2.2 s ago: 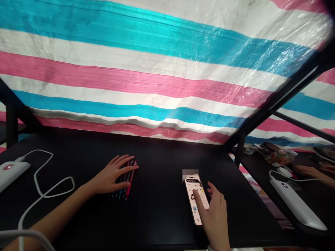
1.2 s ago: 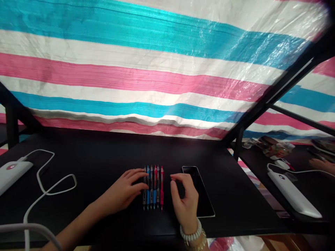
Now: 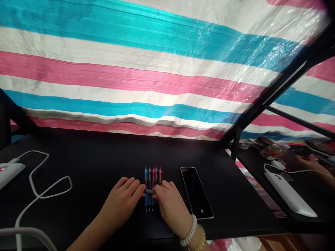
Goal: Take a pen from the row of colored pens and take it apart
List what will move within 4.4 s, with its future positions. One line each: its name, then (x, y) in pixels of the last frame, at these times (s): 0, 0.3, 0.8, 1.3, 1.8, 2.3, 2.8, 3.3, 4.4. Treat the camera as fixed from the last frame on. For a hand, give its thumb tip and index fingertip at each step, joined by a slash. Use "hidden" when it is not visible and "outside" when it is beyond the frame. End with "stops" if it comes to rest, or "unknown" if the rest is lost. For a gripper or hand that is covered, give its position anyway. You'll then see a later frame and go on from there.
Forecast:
clear pen with gray grip: (142, 190) (140, 190) (143, 185) (140, 185) (140, 186) (140, 185) (139, 187) (139, 185) (140, 187)
left hand: (142, 190)/(145, 189) (135, 190)/(137, 198) (140, 184)/(144, 188) (138, 185)/(136, 184) (135, 184)/(132, 182) (135, 184)/(132, 182) (133, 185)/(130, 183) (133, 184)/(130, 181) (135, 183)/(132, 181)
right hand: (157, 194)/(154, 199) (152, 188)/(153, 195) (156, 185)/(153, 187) (158, 181)/(156, 188) (156, 186)/(153, 186) (163, 178)/(157, 193) (159, 185)/(155, 186) (159, 183)/(157, 189) (156, 186)/(153, 193)

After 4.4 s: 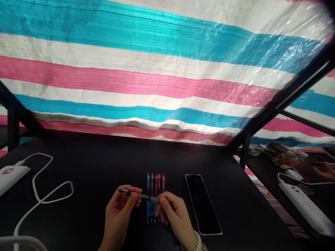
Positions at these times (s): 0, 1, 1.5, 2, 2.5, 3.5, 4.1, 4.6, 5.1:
left hand: (136, 191)/(133, 188) (137, 193)/(132, 198) (130, 188)/(128, 188) (130, 188)/(128, 186) (131, 188)/(128, 188) (144, 200)/(144, 199) (141, 196)/(142, 197) stops
right hand: (159, 196)/(155, 203) (159, 201)/(163, 200) (172, 193)/(173, 195) (176, 192)/(175, 193) (174, 193)/(174, 195) (158, 201)/(158, 204) (161, 201)/(159, 201) (161, 200)/(157, 201) (158, 203)/(156, 206)

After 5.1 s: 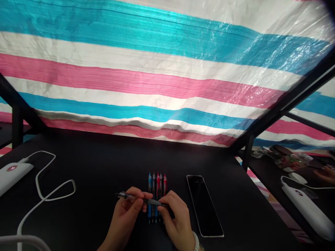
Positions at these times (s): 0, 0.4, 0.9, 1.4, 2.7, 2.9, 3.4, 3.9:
clear pen with gray grip: (142, 199) (141, 199) (140, 203) (140, 202) (139, 209) (139, 209) (140, 206) (134, 200)
left hand: (144, 197)/(143, 198) (142, 196)/(140, 196) (142, 200)/(140, 205) (141, 200)/(140, 204) (141, 193)/(137, 174) (141, 194)/(137, 174) (140, 194)/(135, 173) (136, 187)/(130, 169)
right hand: (160, 204)/(158, 207) (156, 207)/(156, 209) (158, 210)/(157, 220) (157, 209)/(161, 226) (157, 214)/(156, 227) (156, 213)/(156, 226) (158, 211)/(158, 226) (159, 209)/(162, 224)

